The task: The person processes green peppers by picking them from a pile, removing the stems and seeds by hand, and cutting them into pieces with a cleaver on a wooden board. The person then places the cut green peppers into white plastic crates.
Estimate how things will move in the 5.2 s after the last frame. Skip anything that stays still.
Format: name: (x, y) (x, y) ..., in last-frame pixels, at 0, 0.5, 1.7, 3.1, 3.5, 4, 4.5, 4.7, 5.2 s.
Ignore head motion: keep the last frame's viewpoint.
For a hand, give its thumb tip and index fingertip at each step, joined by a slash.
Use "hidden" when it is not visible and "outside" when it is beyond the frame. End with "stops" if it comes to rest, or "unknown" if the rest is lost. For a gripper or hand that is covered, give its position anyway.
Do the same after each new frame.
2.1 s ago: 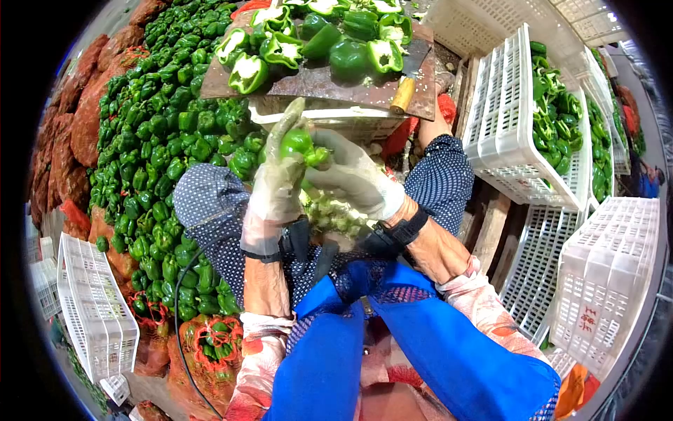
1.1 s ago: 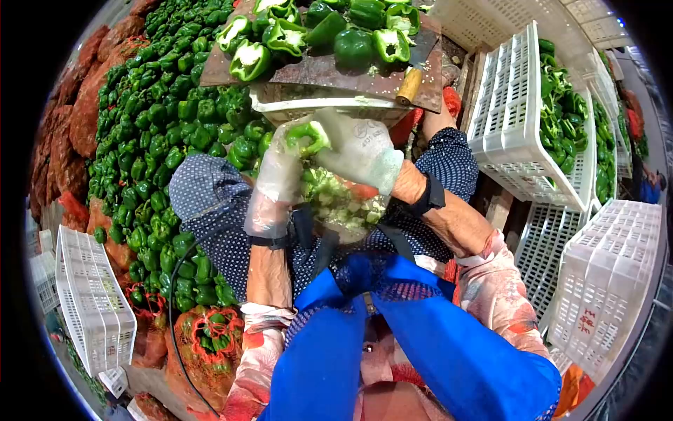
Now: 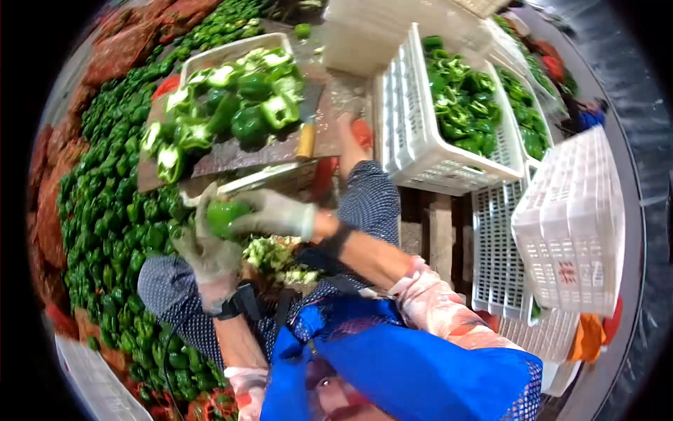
green pepper half: (226, 217) (417, 87) hidden hidden hidden hidden hidden hidden hidden
green pepper half: (279, 112) (279, 112) (229, 216) (238, 193) (442, 64) hidden hidden hidden hidden
green pepper half: (249, 124) (249, 124) (249, 124) (249, 124) (249, 124) (249, 124) (259, 99) (250, 125) (254, 204)
left hand: (182, 236)/(212, 204) (182, 223)/(211, 191) (203, 221)/(219, 187) (200, 230)/(210, 204) (205, 218)/(231, 191) (211, 208)/(229, 195) (256, 150)/(249, 132) (228, 142)/(241, 134) (248, 214)/(233, 179)
right hand: (230, 228)/(225, 210) (436, 108)/(421, 99) (248, 227)/(243, 212) (260, 205)/(238, 204) (438, 90)/(419, 80) (252, 114)/(261, 107) (268, 97)/(274, 88) (262, 121)/(262, 111) (272, 204)/(254, 172)

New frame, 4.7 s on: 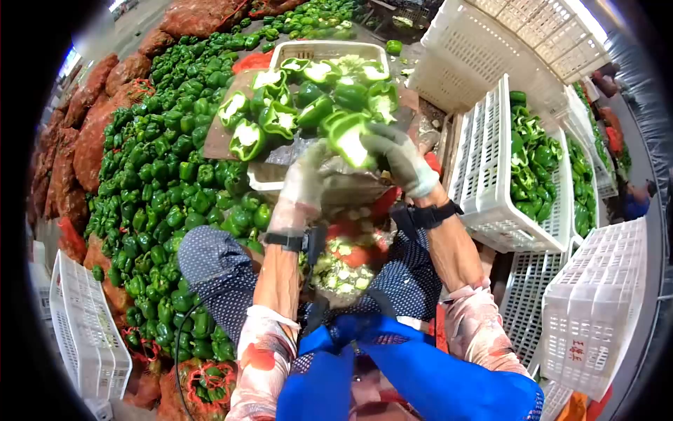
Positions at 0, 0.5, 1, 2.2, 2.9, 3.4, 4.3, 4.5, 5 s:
green pepper half: (350, 139) (333, 216) (325, 221) (319, 207) (318, 218) (324, 223) (343, 209) (382, 199) hidden
left hand: (318, 145)/(330, 141) (329, 226)/(317, 184) (330, 242)/(324, 195) (326, 220)/(320, 193) (326, 229)/(330, 215) (318, 229)/(326, 212) (315, 231)/(302, 190) (320, 224)/(305, 193) (312, 223)/(309, 200)
right hand: (365, 140)/(362, 127) (350, 221)/(344, 186) (339, 227)/(336, 197) (330, 224)/(338, 188) (329, 231)/(321, 205) (340, 216)/(337, 203) (361, 217)/(354, 195) (397, 203)/(397, 187) (349, 130)/(357, 107)

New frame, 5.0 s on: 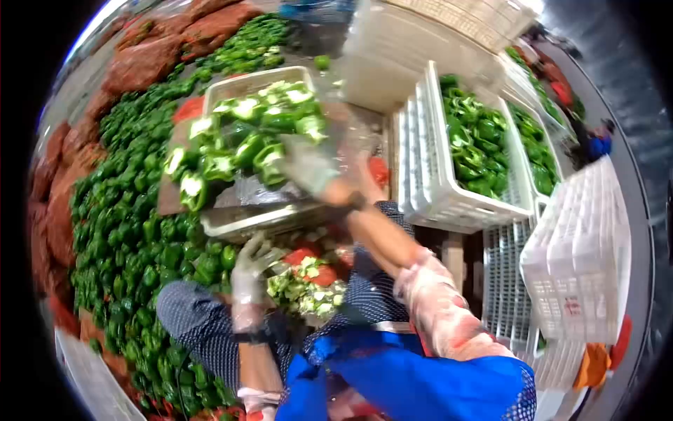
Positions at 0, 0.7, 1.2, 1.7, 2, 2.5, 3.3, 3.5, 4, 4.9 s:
green pepper half: (272, 163) (249, 229) (258, 237) (260, 245) (258, 247) (270, 260) (272, 266) (280, 266) (249, 262) (256, 253)
left hand: (267, 255)/(260, 234) (226, 242)/(237, 228) (255, 248)/(255, 226) (266, 244)/(254, 223) (267, 247)/(254, 228) (243, 259)/(264, 232) (254, 267)/(267, 231) (276, 259)/(279, 236) (214, 253)/(250, 234) (233, 252)/(252, 229)
right hand: (278, 160)/(282, 136) (261, 225)/(265, 204) (274, 262)/(267, 232) (277, 262)/(273, 233) (279, 270)/(273, 237) (275, 261)/(276, 250) (278, 286)/(263, 256) (281, 283)/(277, 262) (297, 267)/(283, 247) (282, 278)/(274, 249)

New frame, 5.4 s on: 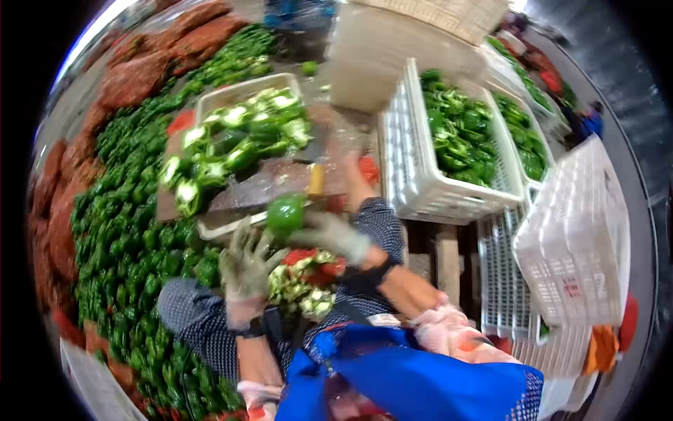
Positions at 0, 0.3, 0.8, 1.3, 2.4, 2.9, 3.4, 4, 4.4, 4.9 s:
green pepper half: (285, 215) (469, 116) hidden hidden hidden hidden hidden hidden hidden hidden
green pepper half: (296, 129) (296, 129) (292, 130) (260, 136) (242, 255) (253, 255) (256, 266) (229, 263) (247, 263) (257, 266)
left hand: (218, 253)/(245, 222) (237, 246)/(251, 226) (240, 234)/(253, 224) (233, 231)/(254, 219) (235, 254)/(241, 226) (241, 249)/(252, 228) (241, 248)/(255, 230) (193, 254)/(231, 228) (218, 253)/(247, 232) (227, 251)/(251, 238)
right hand: (291, 238)/(286, 225) (417, 130)/(400, 120) (295, 114)/(295, 106) (277, 128)/(276, 120) (254, 273)/(246, 251) (256, 272)/(249, 248) (259, 275)/(251, 255) (259, 248)/(256, 235) (261, 258)/(261, 252) (254, 270)/(251, 254)

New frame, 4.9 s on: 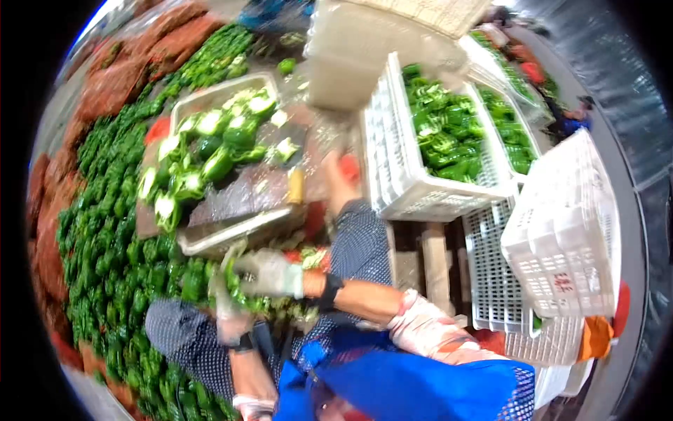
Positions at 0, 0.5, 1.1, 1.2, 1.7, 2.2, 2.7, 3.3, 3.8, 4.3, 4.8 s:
green pepper half: (242, 282) (243, 260) (437, 113) (448, 122) hidden hidden hidden hidden hidden hidden hidden
narrow green pepper piece: (249, 155) (249, 155) (249, 155) (249, 155) (249, 155) (245, 176) (225, 263) (226, 261) (223, 265) (372, 127) hidden
cleaver with wooden handle: (294, 165) (294, 165) (294, 165) (294, 165) (294, 165) (294, 165) (286, 168) (283, 151) stops
left hand: (210, 268)/(233, 251) (203, 270)/(223, 240) (209, 264)/(232, 240) (215, 261)/(236, 240) (212, 255)/(229, 241) (214, 259)/(231, 239) (192, 262)/(222, 234) (198, 259)/(223, 233) (201, 259)/(221, 238) (205, 266)/(228, 241) (197, 267)/(222, 248)
right hand: (239, 286)/(235, 268) (248, 279)/(245, 258) (404, 130)/(385, 121) (337, 138)/(334, 132) (257, 156)/(261, 146) (249, 186)/(260, 174) (274, 210)/(286, 181) (242, 250)/(242, 232) (265, 215)/(258, 197) (396, 134)/(361, 128) (222, 166)/(222, 154)

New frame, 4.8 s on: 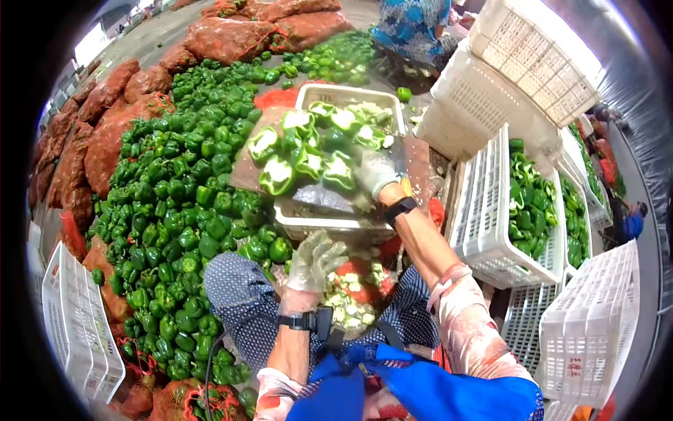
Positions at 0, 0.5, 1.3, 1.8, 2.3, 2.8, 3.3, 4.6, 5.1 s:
green pepper half: (339, 173) (326, 250) (335, 264) (331, 248) (321, 253) (327, 261) (340, 249) hidden hidden
green pepper half: (371, 166) (371, 166) (371, 166) (371, 166) (371, 166) (371, 166) (371, 166) (325, 237) (333, 253)
left hand: (302, 240)/(324, 234) (292, 237)/(319, 224) (323, 248)/(346, 235) (338, 253)/(340, 240) (306, 239)/(323, 223) (340, 253)/(338, 229) (313, 244)/(329, 233) (316, 242)/(328, 226) (325, 244)/(336, 228)
right hand: (353, 164)/(354, 153) (333, 234)/(331, 226) (336, 273)/(334, 249) (342, 267)/(349, 252) (372, 220)/(359, 222) (343, 269)/(339, 260) (348, 269)/(348, 247) (338, 257)/(335, 240) (332, 269)/(335, 244)

